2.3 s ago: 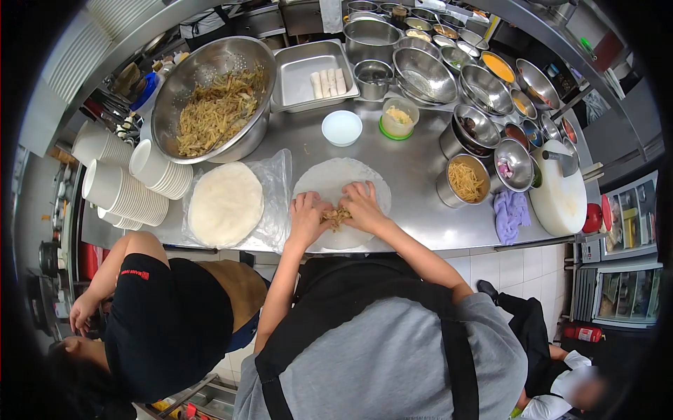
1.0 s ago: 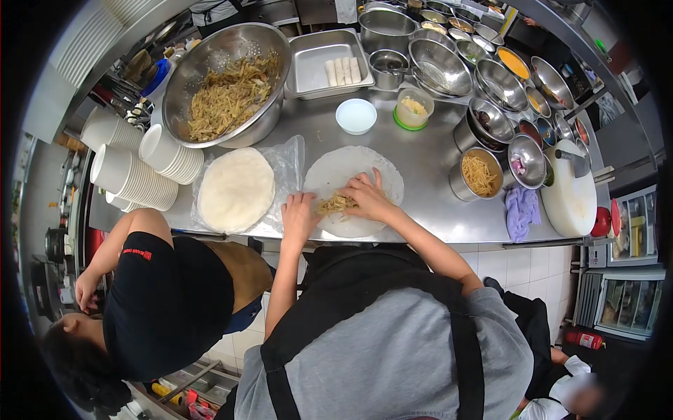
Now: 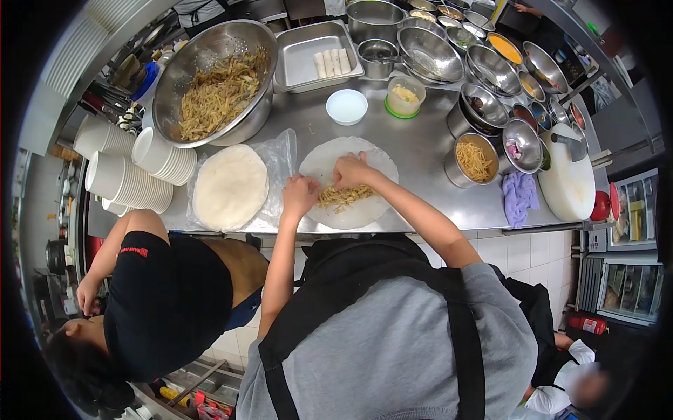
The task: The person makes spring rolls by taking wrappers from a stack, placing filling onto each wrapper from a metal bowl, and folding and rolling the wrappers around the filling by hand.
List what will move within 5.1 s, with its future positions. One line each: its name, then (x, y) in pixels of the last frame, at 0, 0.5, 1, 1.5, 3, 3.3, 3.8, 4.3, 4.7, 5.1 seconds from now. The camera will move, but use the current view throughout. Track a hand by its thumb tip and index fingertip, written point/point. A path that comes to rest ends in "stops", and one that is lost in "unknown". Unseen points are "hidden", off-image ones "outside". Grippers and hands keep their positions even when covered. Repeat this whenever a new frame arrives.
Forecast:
portion of shredded vegetable filling: (344, 194) (340, 198) (351, 191) (349, 193) (342, 194) (348, 192) (357, 190) (348, 193) (342, 192) (338, 196)
left hand: (316, 190)/(315, 186) (309, 187)/(311, 183) (335, 192)/(338, 185) (342, 205)/(338, 184) (333, 207)/(331, 186) (334, 204)/(333, 183) (341, 206)/(340, 197) (342, 199)/(342, 192) (333, 203)/(329, 186) (334, 208)/(330, 188)
right hand: (341, 190)/(340, 186) (326, 193)/(325, 191) (370, 185)/(367, 186) (362, 203)/(356, 178) (354, 205)/(346, 184) (363, 202)/(357, 185) (370, 206)/(364, 174) (354, 196)/(354, 191) (349, 200)/(347, 184) (341, 207)/(337, 185)

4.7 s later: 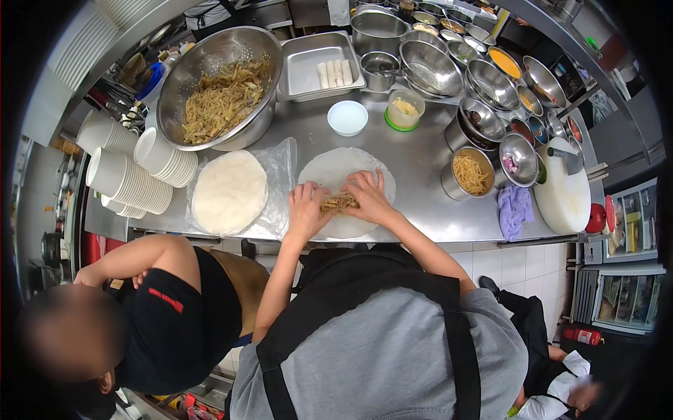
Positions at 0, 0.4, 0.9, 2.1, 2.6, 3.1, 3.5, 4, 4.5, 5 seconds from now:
round white spring roll wrapper: (346, 188) (346, 188) (346, 188) (345, 188) (343, 183) (345, 178) stops
left hand: (331, 212)/(328, 195) (332, 217)/(329, 198) (323, 209)/(323, 202) (342, 227)/(339, 220) (332, 217)/(331, 207) (328, 194)/(324, 189) (326, 188)/(324, 181) (325, 187)/(328, 178) (338, 200)/(336, 180) (340, 203)/(340, 187)
right hand: (347, 209)/(345, 194) (338, 216)/(336, 194) (343, 192)/(340, 189) (355, 203)/(351, 191) (363, 209)/(361, 204) (361, 188)/(360, 182) (358, 199)/(347, 184) (358, 206)/(343, 189) (348, 199)/(340, 182) (350, 200)/(350, 187)

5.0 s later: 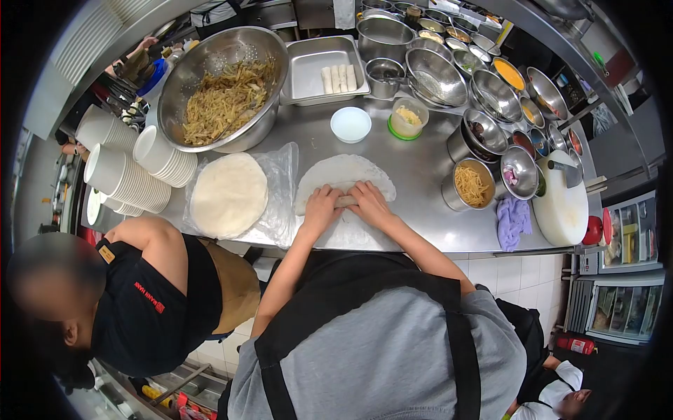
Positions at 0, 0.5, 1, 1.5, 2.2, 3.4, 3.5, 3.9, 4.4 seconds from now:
left hand: (340, 211)/(341, 194) (338, 212)/(339, 198) (335, 208)/(335, 195) (329, 191)/(333, 184) (350, 198)/(366, 188) (357, 196)/(369, 182) (355, 198)/(371, 184) (361, 195)/(369, 186) (362, 194)/(364, 187)
right hand: (350, 208)/(351, 195) (356, 210)/(354, 198) (358, 206)/(358, 193) (355, 188)/(354, 183) (382, 189)/(378, 182) (387, 190)/(383, 188) (388, 187)/(384, 186) (384, 184)/(381, 175) (370, 189)/(369, 183)

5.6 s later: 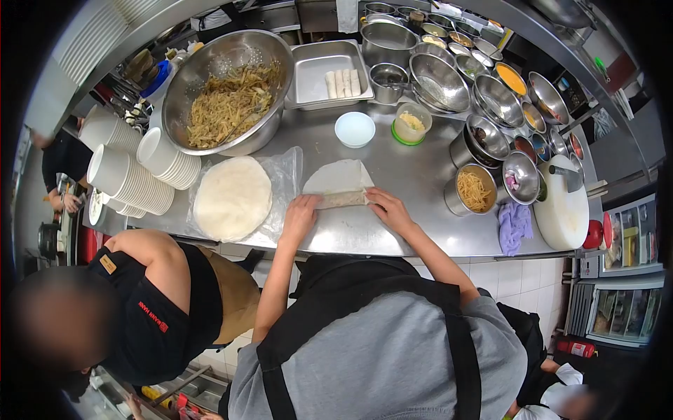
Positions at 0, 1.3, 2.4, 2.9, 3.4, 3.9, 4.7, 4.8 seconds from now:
left hand: (314, 212)/(320, 200) (321, 209)/(313, 189) (314, 208)/(317, 202) (315, 215)/(320, 200) (313, 211)/(316, 201) (320, 203)/(317, 200) stops

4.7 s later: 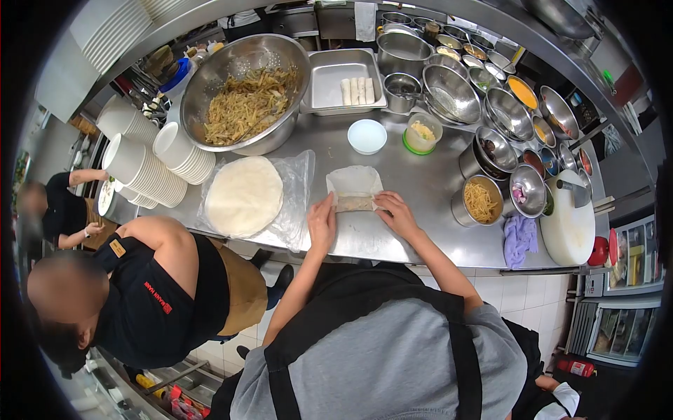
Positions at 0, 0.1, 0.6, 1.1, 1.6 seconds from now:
right hand: (379, 212)/(376, 203) (378, 212)/(376, 203) (378, 213)/(376, 202) (377, 205)/(375, 197) (377, 195)/(376, 192)

